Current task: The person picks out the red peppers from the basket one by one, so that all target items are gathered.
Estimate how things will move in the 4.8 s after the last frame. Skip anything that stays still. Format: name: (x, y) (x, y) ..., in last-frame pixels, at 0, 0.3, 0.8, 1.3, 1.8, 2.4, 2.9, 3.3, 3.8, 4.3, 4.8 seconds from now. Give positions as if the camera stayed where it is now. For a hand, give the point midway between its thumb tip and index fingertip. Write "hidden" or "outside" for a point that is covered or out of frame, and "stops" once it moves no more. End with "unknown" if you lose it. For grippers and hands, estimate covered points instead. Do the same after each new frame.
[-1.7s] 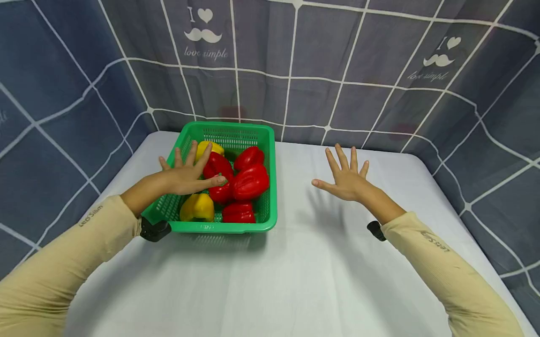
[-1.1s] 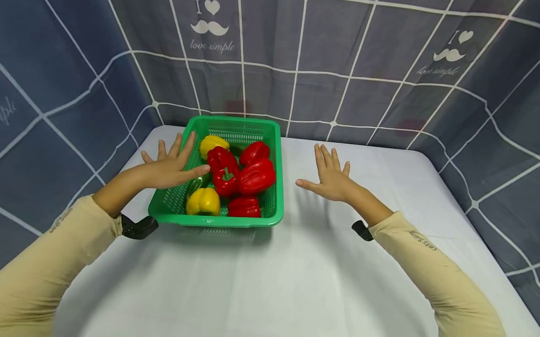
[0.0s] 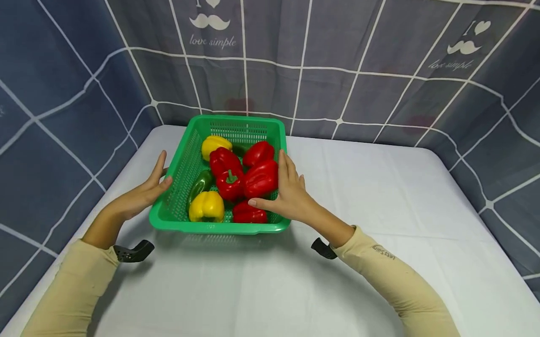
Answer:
red bell pepper: (262, 179) (262, 179) (262, 179) (260, 177) (262, 171) (275, 157) (296, 144) (307, 141) (309, 145) (304, 150) (302, 155)
left hand: (163, 164) (169, 163) (176, 164) (176, 166) stops
right hand: (263, 174) (259, 175) (259, 174) (259, 174) (260, 169) (273, 156) (297, 142) (308, 140) (310, 144) (306, 149) (302, 155)

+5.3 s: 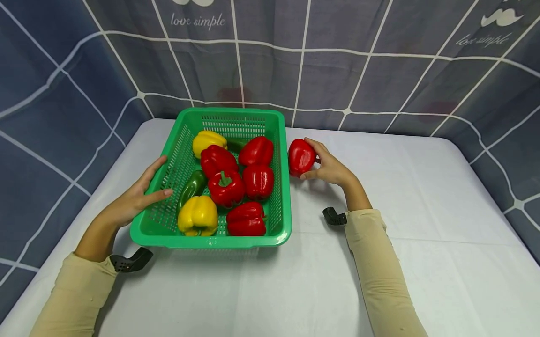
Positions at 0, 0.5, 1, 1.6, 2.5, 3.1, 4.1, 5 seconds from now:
right hand: (301, 157) (301, 159) (301, 161) (302, 162) (303, 161) (303, 157) (291, 151) (265, 164)

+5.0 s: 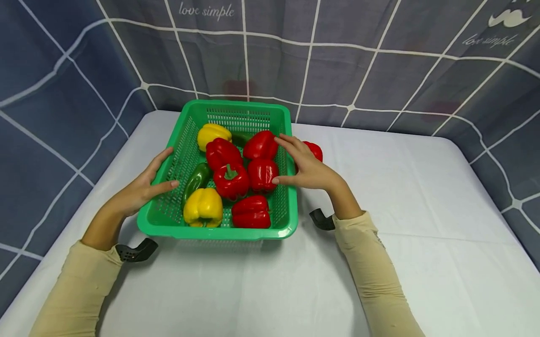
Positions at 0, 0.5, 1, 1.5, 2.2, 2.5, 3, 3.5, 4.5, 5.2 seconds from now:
red bell pepper: (263, 174) (263, 174) (263, 174) (262, 173) (261, 173) (262, 169) (263, 169) (263, 166) (278, 148) (307, 138)
right hand: (272, 159) (263, 166) (261, 171) (262, 174) (262, 172) (261, 166) (261, 164) (261, 162) (280, 143) (311, 133)

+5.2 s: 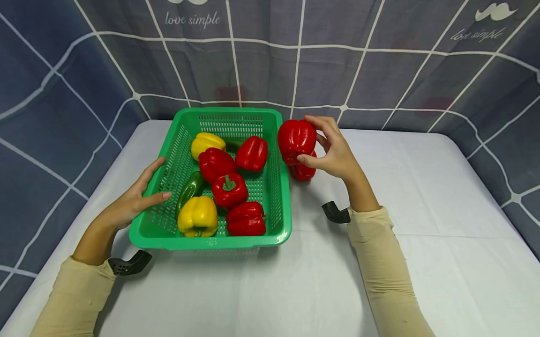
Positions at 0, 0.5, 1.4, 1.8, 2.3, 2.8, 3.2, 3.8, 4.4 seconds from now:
red bell pepper: (297, 141) (317, 137) (336, 153) (334, 160) stops
right hand: (300, 136) (320, 136) (339, 150) (336, 154) (334, 157) (338, 159) stops

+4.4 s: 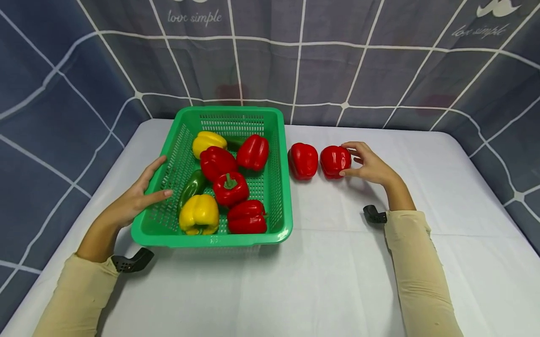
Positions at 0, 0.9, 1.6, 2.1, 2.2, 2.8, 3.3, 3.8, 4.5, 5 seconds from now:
right hand: (342, 159) (340, 157) (307, 138) (273, 132) (268, 132) (251, 136) (247, 144) (249, 151) (249, 146) (248, 144)

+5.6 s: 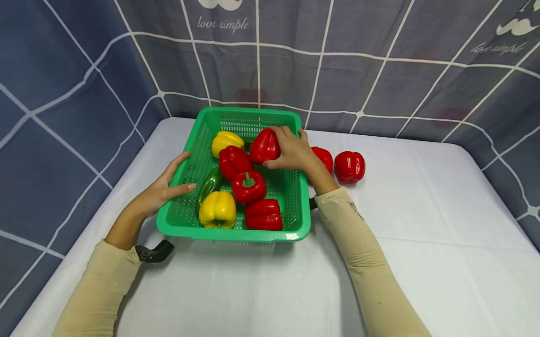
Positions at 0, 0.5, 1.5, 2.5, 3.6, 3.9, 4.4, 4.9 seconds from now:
red bell pepper: (266, 147) (266, 146) (269, 142) (280, 135) (315, 142) (324, 147) (338, 155) (354, 151)
right hand: (265, 144) (265, 143) (267, 138) (280, 131) (319, 138) (328, 144) (342, 153) (359, 149)

